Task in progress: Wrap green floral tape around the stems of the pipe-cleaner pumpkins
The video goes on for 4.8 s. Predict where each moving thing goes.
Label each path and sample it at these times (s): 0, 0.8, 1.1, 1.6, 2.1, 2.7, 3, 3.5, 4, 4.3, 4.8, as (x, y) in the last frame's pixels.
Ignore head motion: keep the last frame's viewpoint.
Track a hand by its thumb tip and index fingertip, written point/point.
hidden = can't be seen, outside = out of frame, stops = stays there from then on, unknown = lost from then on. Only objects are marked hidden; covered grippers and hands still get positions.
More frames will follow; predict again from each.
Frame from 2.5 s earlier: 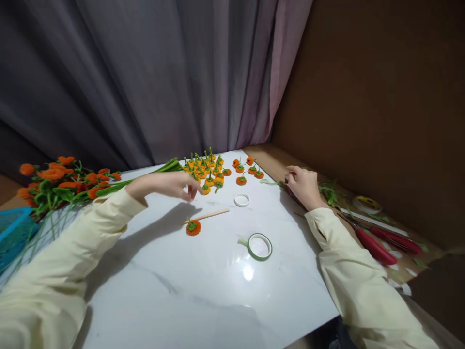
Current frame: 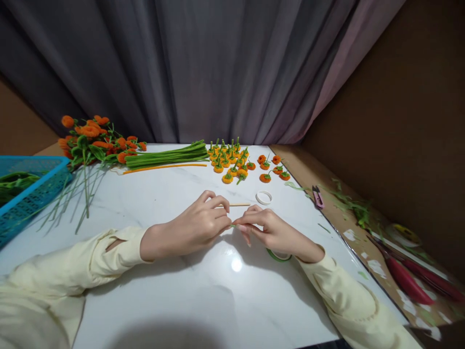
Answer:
orange pipe-cleaner pumpkin: hidden (209, 229) (209, 230) (207, 232) (214, 221) (208, 232) (205, 238) (203, 236) (203, 242) (203, 244) (209, 227)
short piece of green floral tape: (232, 224) (225, 227) (225, 227) (224, 227) (223, 230) (223, 233) (223, 234) (222, 234) (222, 241) (223, 242) (223, 223)
left hand: (227, 222)/(227, 230) (225, 227)/(221, 232) (221, 216)/(218, 227) (223, 228)/(218, 236) (224, 225)/(220, 230) (215, 226)/(216, 240) (222, 236)/(217, 242) (221, 235)/(219, 240) (221, 239)/(218, 245) (223, 240)/(217, 247) (224, 225)/(224, 229)
right hand: (239, 225)/(242, 242) (237, 229)/(229, 227) (237, 225)/(234, 234) (235, 232)/(225, 227) (233, 230)/(229, 237) (232, 238)/(226, 244) (233, 239)/(223, 238) (227, 237)/(220, 236) (224, 237)/(225, 250) (224, 239)/(226, 250) (236, 228)/(227, 225)

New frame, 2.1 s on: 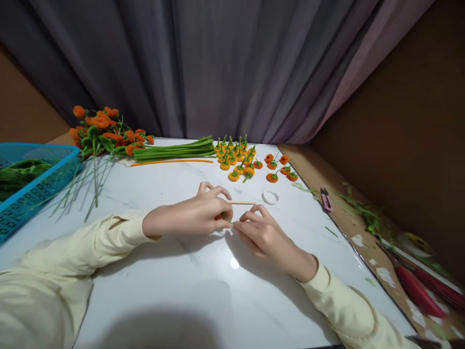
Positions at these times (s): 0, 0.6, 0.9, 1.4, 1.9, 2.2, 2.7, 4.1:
orange pipe-cleaner pumpkin: (219, 217) (213, 228) (210, 234) (208, 231) (208, 238) (208, 239) (215, 223) (260, 165)
short piece of green floral tape: (229, 227) (229, 230) (228, 231) (228, 231) (228, 238) (229, 239) (229, 220) hidden
left hand: (230, 222)/(226, 226) (221, 222)/(221, 237) (228, 233)/(222, 239) (226, 231)/(224, 237) (226, 236)/(223, 242) (228, 237)/(222, 243) (231, 222)/(230, 226) (236, 182)/(236, 160)
right hand: (239, 227)/(235, 234) (238, 235)/(231, 241) (238, 236)/(228, 235) (232, 234)/(226, 232) (230, 234)/(231, 247) (230, 236)/(231, 247) (242, 226)/(233, 222) (258, 177)/(248, 174)

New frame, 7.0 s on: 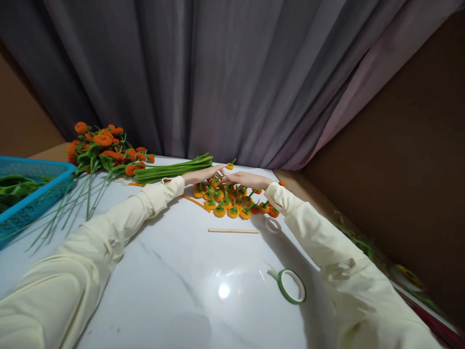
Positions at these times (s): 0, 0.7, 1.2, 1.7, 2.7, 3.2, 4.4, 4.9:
orange pipe-cleaner pumpkin: hidden hidden hidden (246, 213) (295, 221) (285, 217) stops
yellow pipe-cleaner pumpkin: hidden hidden (229, 222) (216, 236) stops
thin wooden stick: (233, 231) (233, 231) (233, 231) (233, 231) (233, 231) (233, 231) (282, 234) (262, 226)
orange pipe cleaner: (185, 197) (153, 189) stops
left hand: (226, 166)/(228, 176) (202, 163)/(211, 175) (201, 168)/(206, 179) (196, 171)/(204, 179) (179, 179)/(183, 178) (185, 174)/(189, 176) (187, 167)/(199, 176) (196, 173)/(202, 181)
right hand: (224, 174)/(219, 184) (272, 201)/(270, 208) (236, 207)/(233, 216) (244, 203)/(241, 209) (291, 212)/(305, 219) (248, 231)/(246, 228) (275, 222)/(275, 227) (262, 215)/(256, 207)

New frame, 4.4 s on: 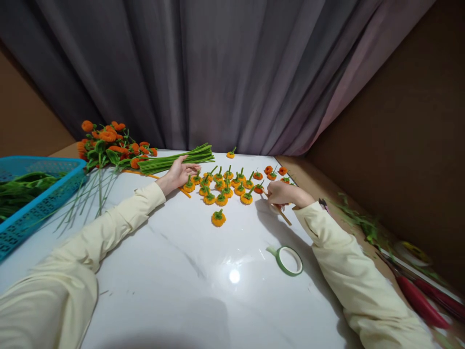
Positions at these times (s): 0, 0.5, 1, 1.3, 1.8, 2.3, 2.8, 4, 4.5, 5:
thin wooden stick: (282, 214) (262, 207) stops
left hand: (187, 157)/(199, 164) (197, 162)/(203, 169) (193, 166)/(199, 171) (202, 173)/(205, 177) (210, 181)/(209, 177) (214, 183)/(219, 181) (209, 182)/(214, 183) (213, 181)/(220, 186) unknown
right hand: (275, 203)/(275, 209) (262, 199)/(257, 192) (254, 183)/(253, 173) (250, 190)/(247, 174) (252, 182)/(246, 172) (248, 179)/(245, 173) (249, 179)/(247, 174) (248, 180)/(246, 177) (247, 170)/(244, 175) (240, 171)/(236, 180)

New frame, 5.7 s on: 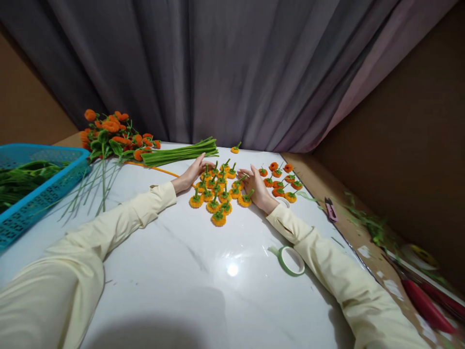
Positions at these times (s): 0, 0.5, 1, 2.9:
left hand: (206, 152)/(213, 168) (207, 148)/(215, 164) (224, 145)/(230, 168) unknown
right hand: (253, 162)/(241, 172) (253, 162)/(243, 172) (250, 163)/(242, 173) (381, 160)/(382, 170)

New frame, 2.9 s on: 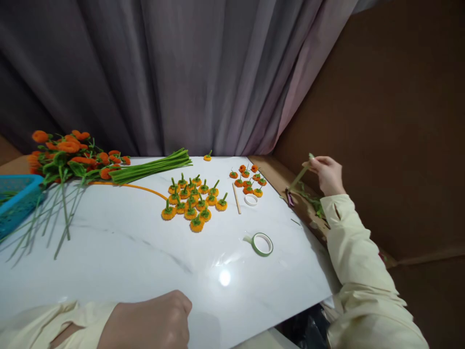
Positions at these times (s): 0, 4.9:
long strip of green floral tape: (299, 176) (205, 261)
right hand: (310, 155)/(312, 162) (210, 254)/(207, 257)

